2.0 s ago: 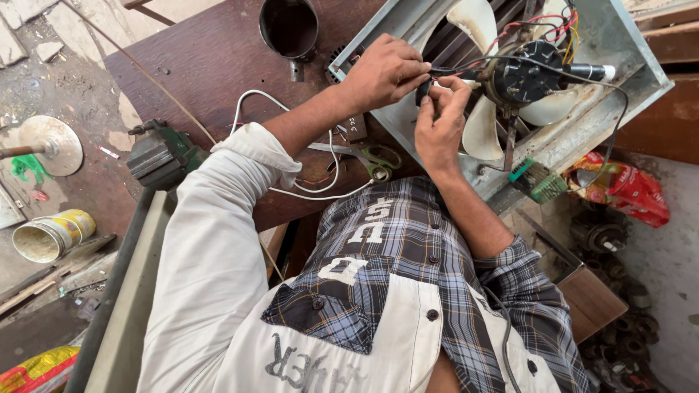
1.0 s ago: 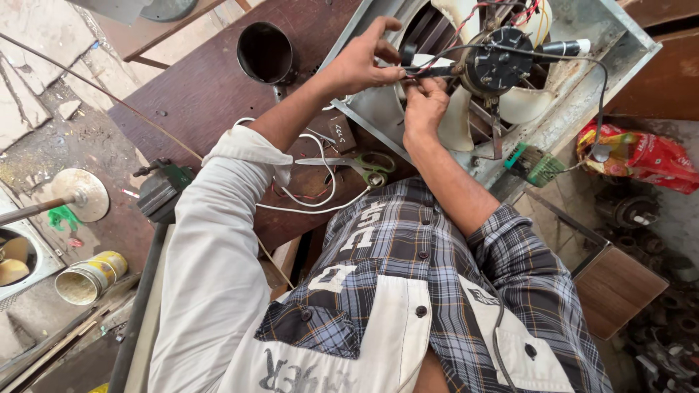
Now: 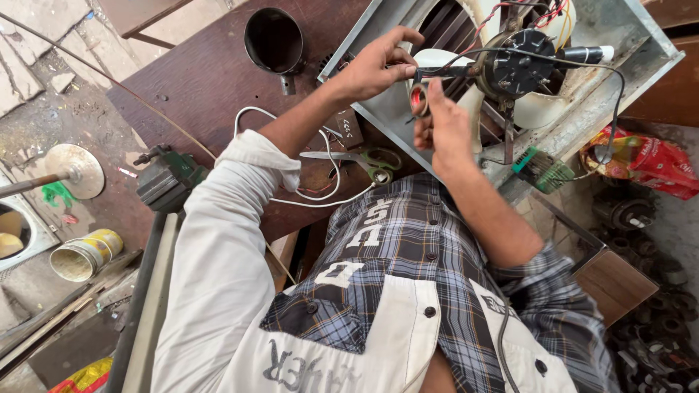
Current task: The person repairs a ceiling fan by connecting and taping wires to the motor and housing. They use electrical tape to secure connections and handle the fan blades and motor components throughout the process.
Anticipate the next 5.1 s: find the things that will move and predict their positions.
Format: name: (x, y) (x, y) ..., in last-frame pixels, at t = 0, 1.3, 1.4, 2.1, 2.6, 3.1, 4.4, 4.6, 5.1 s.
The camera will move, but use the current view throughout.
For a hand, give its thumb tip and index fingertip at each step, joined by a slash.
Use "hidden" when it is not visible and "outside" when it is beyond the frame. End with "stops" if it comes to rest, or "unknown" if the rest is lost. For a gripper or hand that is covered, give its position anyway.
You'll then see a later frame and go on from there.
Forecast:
black electrical tape roll: (418, 99) (407, 51) (408, 54) hidden hidden (442, 146) (434, 145) (433, 147) (596, 75)
exhaust fan in square metal housing: (508, 66) (508, 66) (508, 66) (508, 66) (496, 73) (488, 73) (464, 81) (464, 81) (460, 75)
red and black wire bundle: (431, 72) (387, 64) (387, 64) (432, 68) (431, 85) (438, 92) (319, 82) stops
left hand: (413, 72)/(421, 38) (405, 29)/(407, 17) (402, 27)/(404, 17) (421, 80)/(417, 71) (416, 98)/(416, 82) (407, 108)/(420, 73) (428, 162)/(422, 132) (424, 153)/(424, 142) (430, 56)/(416, 41)
right hand: (437, 82)/(419, 109) (407, 32)/(407, 53) (405, 33)/(405, 52) (407, 84)/(398, 95) (398, 151)/(397, 144) (446, 171)/(433, 162) (429, 165)/(439, 147) (428, 165)/(436, 141) (586, 95)/(588, 79)

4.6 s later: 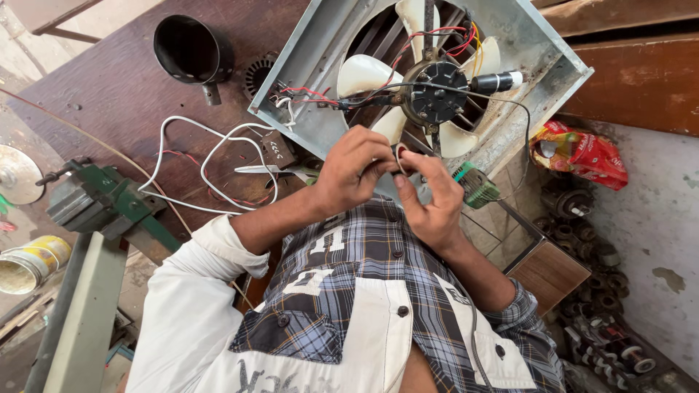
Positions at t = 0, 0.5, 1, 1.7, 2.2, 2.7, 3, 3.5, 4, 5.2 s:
black electrical tape roll: (402, 158) (547, 89) hidden hidden hidden hidden hidden hidden hidden (495, 44)
exhaust fan in square metal housing: (430, 92) (422, 83) (413, 85) stops
red, yellow and black wire bundle: (461, 37) (461, 37) (438, 29) (438, 32) (437, 31) (414, 17) (414, 16) (429, 16) (432, 18) (472, 35)
left hand: (393, 165)/(393, 155) (393, 64)/(378, 48) (395, 33)/(396, 35) (407, 29)/(391, 43) (409, 32)/(399, 47) (421, 39)/(398, 57) (425, 38)/(406, 45) (430, 39)/(413, 40) (425, 34)/(412, 41) (457, 27)/(464, 34)
right hand: (398, 177)/(405, 153) (539, 108)/(540, 94) (452, 25)/(454, 19) (465, 21)/(462, 14) (457, 23)/(450, 31) (429, 15)/(435, 12) (438, 24)/(434, 32) (438, 22)/(442, 26) (444, 26)/(443, 22) (475, 59)/(477, 50)

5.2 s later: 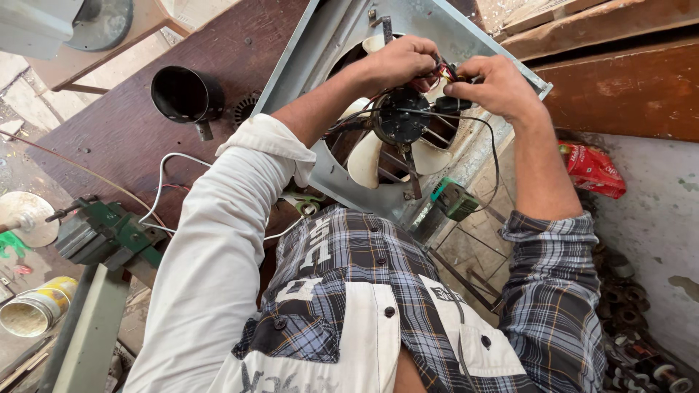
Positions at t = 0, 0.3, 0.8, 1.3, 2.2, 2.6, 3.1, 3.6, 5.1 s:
black electrical tape roll: (467, 80) (473, 83) (472, 72) (477, 67) (459, 58) (465, 64) (472, 72) (479, 74) (460, 63)
red, yellow and black wire bundle: (442, 73) (448, 77) (451, 83) (450, 74) (438, 64) (446, 72) (450, 97) (447, 96) (440, 67)
left hand: (433, 67)/(439, 73) (439, 74)/(443, 78) (438, 80)/(445, 79) (431, 86)/(437, 79) (437, 85)/(448, 26) (449, 66)/(450, 62) (441, 96)/(447, 88) (423, 88)/(449, 90) (433, 78)/(434, 69)
right hand: (451, 93)/(452, 85) (454, 97)/(457, 84) (460, 97)/(464, 85) (466, 82)/(466, 78) (438, 66)/(444, 52) (456, 77)/(456, 63) (456, 102)/(458, 90) (459, 97)/(461, 88) (440, 76)/(450, 67)

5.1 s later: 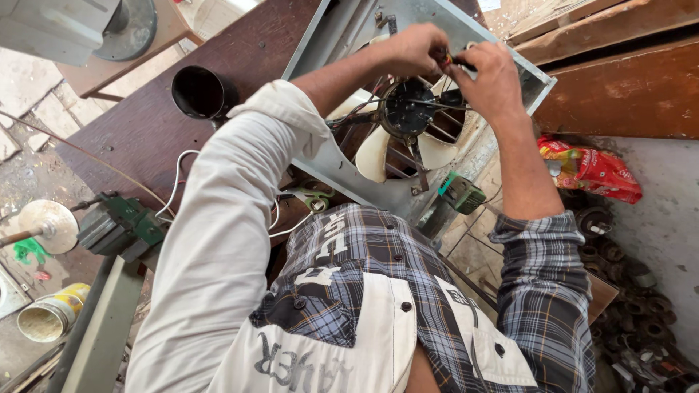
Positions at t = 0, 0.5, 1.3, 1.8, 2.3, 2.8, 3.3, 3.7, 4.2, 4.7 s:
black electrical tape roll: (467, 57) hidden hidden hidden hidden hidden hidden hidden hidden (435, 58)
red, yellow and black wire bundle: (448, 61) (416, 59) (415, 60) (413, 57) (415, 60) (413, 61) (420, 77) (409, 56) (408, 71) (413, 69)
left hand: (441, 73)/(442, 65) (401, 47)/(390, 39) (404, 43)/(403, 36) (420, 59)/(410, 53) (410, 60)/(409, 44) (414, 58)/(411, 49) (416, 61)/(405, 62) (401, 53)/(412, 49) (400, 59)/(403, 59) (400, 58)/(400, 59)
right hand: (448, 70)/(457, 61) (420, 61)/(428, 58) (421, 70)/(419, 70) (418, 66)/(413, 62) (422, 57)/(418, 53) (409, 60)/(412, 61) (413, 63)/(414, 63) (402, 71)/(413, 63) (412, 66)/(412, 61) (443, 48)/(437, 38)

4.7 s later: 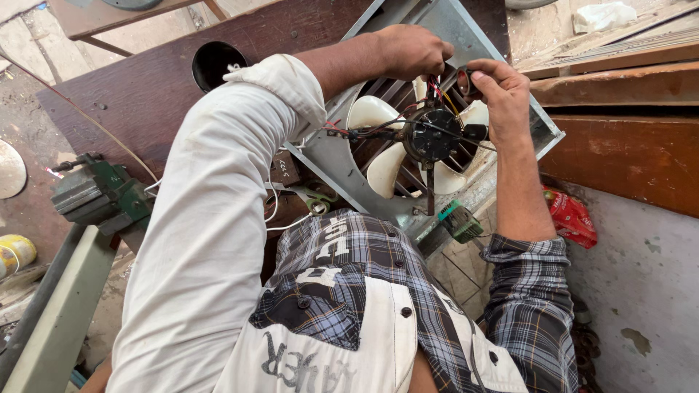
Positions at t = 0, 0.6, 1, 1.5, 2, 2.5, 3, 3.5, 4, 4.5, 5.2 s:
black electrical tape roll: (464, 82) (455, 73) (445, 71) (435, 75) (448, 82) (447, 84) (443, 80) (440, 75) (413, 81) (448, 69) (430, 74)
left hand: (428, 74)/(427, 76) (426, 76)/(432, 77) (424, 75)/(431, 77) (425, 81)/(435, 78) (434, 84)/(442, 71) (435, 81)/(443, 74) (432, 81)/(437, 72) (437, 80)/(444, 74) (413, 74)/(426, 19) (443, 71)/(481, 23) (449, 95)/(440, 96)
right hand: (474, 75)/(470, 64) (458, 81)/(454, 65) (452, 83)/(445, 78) (433, 87)/(451, 67) (448, 95)/(449, 39) (454, 89)/(450, 77) (439, 84)/(435, 72) (421, 92)/(434, 83) (428, 90)/(438, 66) (424, 92)/(449, 53) (426, 63)/(437, 82)

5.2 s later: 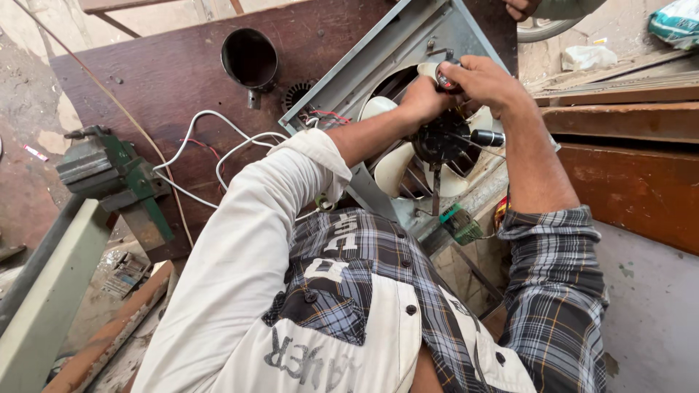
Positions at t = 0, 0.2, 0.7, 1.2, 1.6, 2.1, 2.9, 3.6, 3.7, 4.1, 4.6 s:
black electrical tape roll: (446, 77) (451, 80) (467, 86) (469, 93) (469, 91) (453, 83) (424, 70) (463, 78) (467, 82) hidden hidden
red, yellow and black wire bundle: (456, 101) (458, 103) (451, 94) (450, 97) (451, 95) (447, 100) (448, 89) (443, 98) (445, 91) stops
left hand: (462, 100)/(452, 101) (452, 93)/(452, 96) (449, 93)/(454, 85) (457, 76)/(455, 86) (456, 74)/(450, 81) (456, 80)/(453, 83) (410, 82)/(420, 70) (449, 85)/(458, 88) (454, 80)/(457, 86) (452, 85)/(449, 90) (448, 86)/(450, 85)
right hand: (444, 66)/(451, 86) (449, 59)/(451, 85) (469, 78)/(471, 87) (469, 75)/(474, 95) (468, 83)/(471, 97) (456, 95)/(456, 98) (466, 84)/(462, 73) (439, 79)/(463, 99) (449, 83)/(466, 102) (456, 89)/(460, 104) (449, 89)/(446, 90)

